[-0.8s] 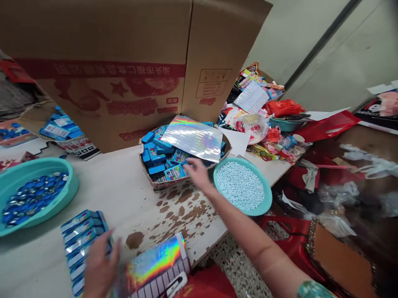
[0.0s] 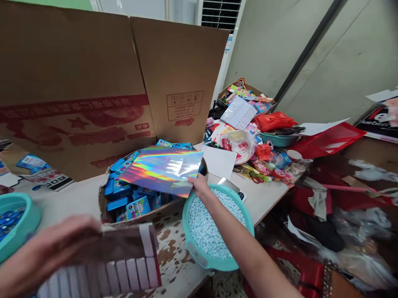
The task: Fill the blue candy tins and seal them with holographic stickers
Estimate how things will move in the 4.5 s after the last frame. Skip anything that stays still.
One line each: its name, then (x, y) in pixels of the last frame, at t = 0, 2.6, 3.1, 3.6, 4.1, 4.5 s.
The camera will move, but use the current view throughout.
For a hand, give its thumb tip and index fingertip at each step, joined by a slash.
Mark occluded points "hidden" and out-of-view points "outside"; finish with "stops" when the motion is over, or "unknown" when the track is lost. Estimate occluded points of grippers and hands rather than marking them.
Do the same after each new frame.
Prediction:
full holographic sticker sheet: (162, 170) (209, 150) stops
white paper with handwritten notes: (219, 161) hidden outside (120, 294) stops
slim white pen: hidden hidden hidden hidden outside (130, 275)

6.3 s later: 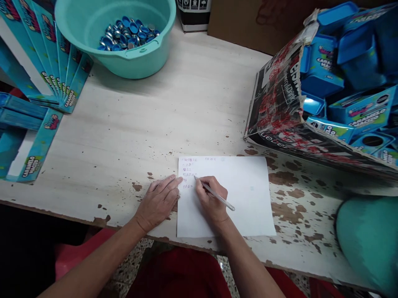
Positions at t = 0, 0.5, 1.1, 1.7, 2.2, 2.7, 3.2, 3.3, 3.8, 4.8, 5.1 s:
white paper with handwritten notes: (225, 196) (225, 196) (225, 196) (225, 196) (225, 196) (225, 196) (225, 196) (225, 196) (224, 199) (244, 196) (243, 197)
slim white pen: (215, 194) (216, 194) (220, 194) hidden hidden hidden hidden hidden hidden outside outside
left hand: (176, 196)/(180, 192) (176, 196)/(180, 192) (176, 196)/(179, 192) outside/(180, 278) unknown

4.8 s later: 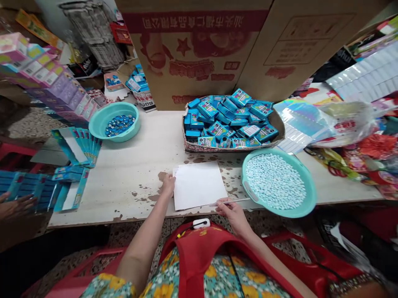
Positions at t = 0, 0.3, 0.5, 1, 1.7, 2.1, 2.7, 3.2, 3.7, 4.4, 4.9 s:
slim white pen: (230, 201) (237, 198) (239, 199) (236, 202) (200, 180) (190, 181) stops
left hand: (175, 177)/(174, 176) (174, 177)/(173, 174) (179, 175)/(178, 172) (219, 203)/(219, 206) (173, 188)/(174, 185) stops
right hand: (218, 202)/(218, 204) (223, 197)/(223, 200) (226, 196)/(226, 199) (220, 199)/(220, 204) (190, 179)/(191, 179) (181, 177)/(183, 178) stops

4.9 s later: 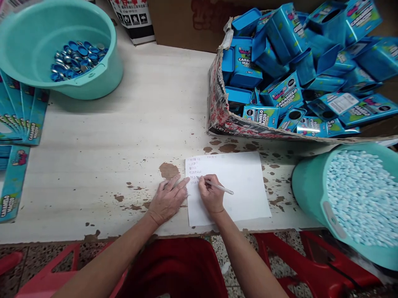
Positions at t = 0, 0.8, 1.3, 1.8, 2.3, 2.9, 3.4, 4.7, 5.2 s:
white paper with handwritten notes: (227, 188) (227, 188) (227, 188) (227, 188) (227, 188) (229, 193) outside outside outside
slim white pen: (216, 185) (226, 183) outside outside outside (391, 294) hidden outside outside
left hand: (184, 195)/(186, 190) (183, 196)/(184, 191) outside/(248, 266) outside outside (202, 184)/(199, 179) unknown
right hand: (202, 179)/(203, 182) (210, 177)/(211, 179) outside unknown

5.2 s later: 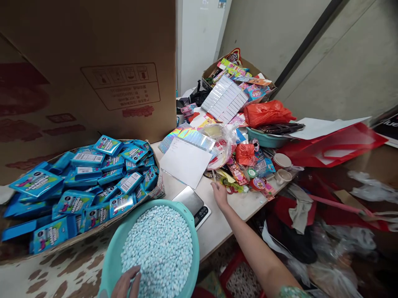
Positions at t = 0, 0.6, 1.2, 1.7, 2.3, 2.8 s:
full holographic sticker sheet: (193, 137) (193, 137) (193, 137) (180, 145) (175, 141) (203, 145)
partly used holographic sticker sheet: (167, 144) (167, 144) (167, 144) (178, 167) (177, 167) (182, 157)
white paper with handwritten notes: (186, 162) (188, 161) (229, 173) (299, 192) (209, 143) hidden
slim white pen: (215, 178) (211, 158) (257, 180) (350, 225) (257, 190) (224, 178)
right hand: (213, 181)/(213, 186) (207, 162)/(208, 164) unknown

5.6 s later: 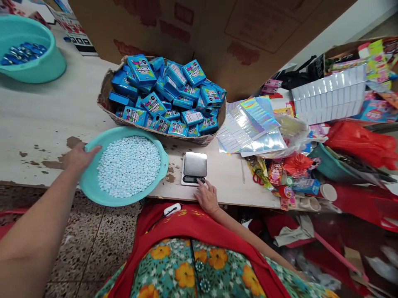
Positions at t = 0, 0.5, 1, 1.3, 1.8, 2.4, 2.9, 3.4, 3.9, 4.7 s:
left hand: (102, 147)/(90, 148) (102, 146)/(86, 148) (103, 147)/(89, 152) (104, 148)/(86, 154) (91, 148)/(70, 147) (150, 214)/(158, 210) (151, 222)/(155, 211) (140, 239)/(142, 230) (137, 258)/(138, 246) (133, 250)/(135, 241)
right hand: (196, 195)/(197, 189) (195, 193)/(196, 183) (196, 194)/(196, 187) (196, 193)/(197, 187) (189, 196)/(190, 190) (168, 217)/(164, 215) (165, 205)/(165, 208) (164, 210)/(165, 213) outside (152, 222)/(152, 223)

